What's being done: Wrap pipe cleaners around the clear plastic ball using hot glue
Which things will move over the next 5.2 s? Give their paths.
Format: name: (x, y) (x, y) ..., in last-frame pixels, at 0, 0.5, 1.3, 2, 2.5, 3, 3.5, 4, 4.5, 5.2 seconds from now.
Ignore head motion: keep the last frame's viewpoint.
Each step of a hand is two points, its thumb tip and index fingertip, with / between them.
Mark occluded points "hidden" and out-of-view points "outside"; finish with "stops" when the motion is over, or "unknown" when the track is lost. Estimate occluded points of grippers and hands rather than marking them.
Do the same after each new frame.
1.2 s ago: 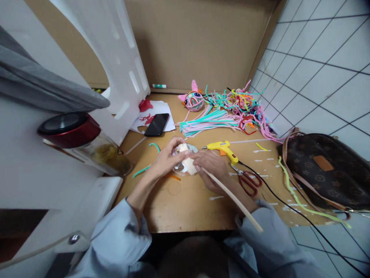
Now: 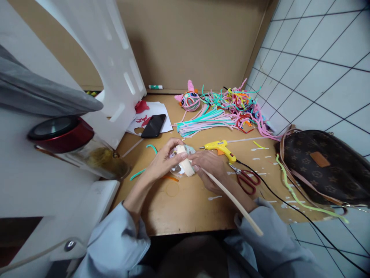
cream pipe cleaner: (228, 193) (224, 194) (222, 197) (221, 201) (221, 204) (221, 203) (221, 202) (221, 196) (221, 195) (218, 192)
left hand: (188, 154)/(183, 148) (187, 153)/(183, 149) (187, 151)/(183, 149) (185, 151)/(183, 147) (185, 151)/(183, 149) (186, 152)/(184, 147) (187, 153)/(185, 149) (191, 175)/(185, 147) (195, 171)/(188, 147) (190, 168)/(187, 147)
right hand: (194, 168)/(185, 168) (197, 167)/(190, 168) (195, 168)/(187, 170) (194, 169)/(186, 170) (194, 167)/(186, 167) (194, 167)/(187, 168) (194, 168)/(186, 167) (195, 167)/(187, 166) (195, 168)/(187, 165) (196, 166)/(187, 156)

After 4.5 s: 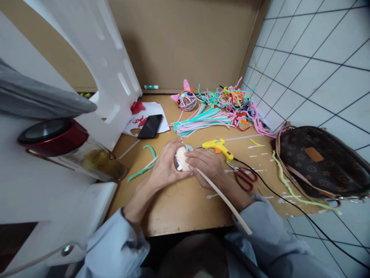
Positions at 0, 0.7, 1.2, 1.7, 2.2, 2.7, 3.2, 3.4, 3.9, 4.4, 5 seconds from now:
cream pipe cleaner: (219, 192) (216, 189) (187, 159) (160, 127) (172, 134) stops
yellow hot glue gun: (217, 145) (217, 145) (216, 145) (216, 144) (209, 136) stops
left hand: (192, 170)/(185, 147) (188, 167)/(184, 146) (184, 161)/(174, 143) (184, 159)/(173, 143) (184, 160)/(175, 144) stops
right hand: (192, 167)/(184, 165) (194, 165)/(184, 155) (222, 140)/(224, 137) (217, 148)/(223, 146) (210, 145)/(215, 138) (209, 146)/(214, 140) stops

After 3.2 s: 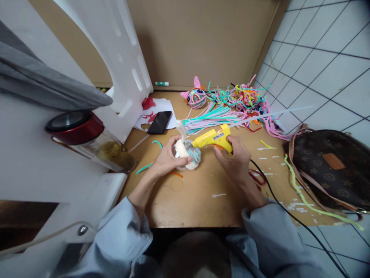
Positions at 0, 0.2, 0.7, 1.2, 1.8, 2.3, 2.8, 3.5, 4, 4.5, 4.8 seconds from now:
cream pipe cleaner: (182, 130) (181, 134) (181, 131) (182, 132) (182, 133) (182, 135) (190, 138) (185, 147) (222, 160) (218, 163) (218, 162)
yellow hot glue gun: (216, 136) (216, 136) (216, 136) (216, 136) (216, 136) (222, 133) (224, 141) (226, 145) stops
right hand: (218, 146)/(222, 140) (217, 146)/(222, 140) (218, 146)/(222, 141) (218, 146)/(221, 141) (218, 146)/(222, 141) (220, 143)/(228, 138) (226, 147)/(231, 144) (189, 148)/(177, 149) (201, 155)/(194, 156) (204, 159)/(196, 162) (204, 159)/(196, 162)

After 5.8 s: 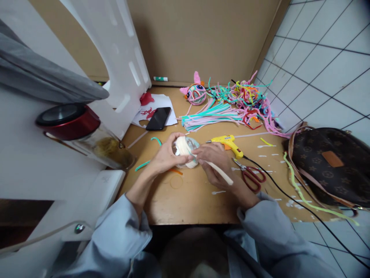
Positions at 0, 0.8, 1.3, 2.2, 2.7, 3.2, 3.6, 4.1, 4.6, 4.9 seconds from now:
cream pipe cleaner: (212, 165) (210, 170) (212, 174) (209, 188) (209, 191) (208, 192) stops
left hand: (193, 158)/(185, 138) (194, 158)/(185, 138) (193, 153)/(185, 139) (192, 155)/(186, 139) (195, 158)/(188, 144) stops
right hand: (201, 161)/(194, 161) (201, 163)/(193, 163) (199, 165)/(193, 164) (206, 161)/(193, 160) (201, 155)/(193, 147) (199, 157)/(191, 149) (199, 157)/(191, 149) (200, 154)/(192, 145) (197, 151)/(191, 140) (197, 151)/(189, 141)

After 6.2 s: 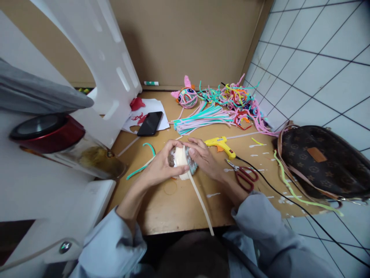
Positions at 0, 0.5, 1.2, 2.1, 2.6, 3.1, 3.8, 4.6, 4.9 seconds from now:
cream pipe cleaner: (201, 199) (201, 198) (201, 195) (202, 195) (202, 194) (202, 190) (208, 182) (215, 172) (215, 171)
left hand: (189, 168)/(181, 149) (188, 165)/(179, 147) (186, 162)/(181, 148) (185, 162)/(180, 148) (186, 162)/(180, 147) (183, 159)/(177, 146) (183, 155)/(176, 145) (185, 157)/(178, 144) (186, 158)/(178, 144)
right hand: (189, 149)/(180, 144) (188, 152)/(178, 145) (188, 158)/(177, 151) (191, 160)/(178, 153) (190, 160)/(178, 154) (191, 161)/(183, 149) (185, 166)/(181, 166) (189, 163)/(183, 167) (189, 162)/(183, 166)

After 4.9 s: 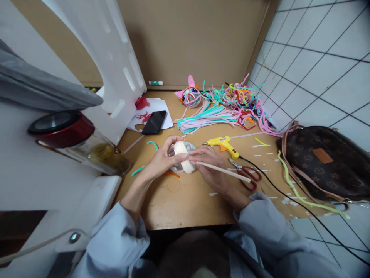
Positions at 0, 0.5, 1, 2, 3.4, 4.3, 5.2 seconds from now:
cream pipe cleaner: (219, 169) (220, 168) (220, 167) (221, 164) (190, 143) (189, 128) (194, 130)
yellow hot glue gun: (223, 143) (223, 143) (223, 143) (223, 143) (221, 142) (215, 136) (213, 137)
left hand: (190, 156)/(182, 143) (191, 156)/(182, 142) (189, 156)/(184, 143) (188, 152)/(189, 146) (189, 159)/(179, 141) (190, 162)/(181, 142) (191, 163)/(183, 142)
right hand: (193, 160)/(187, 164) (194, 160)/(188, 163) (194, 159)/(189, 162) (195, 157)/(189, 159) (218, 147)/(227, 145) (215, 145)/(221, 138) (215, 145)/(220, 139)

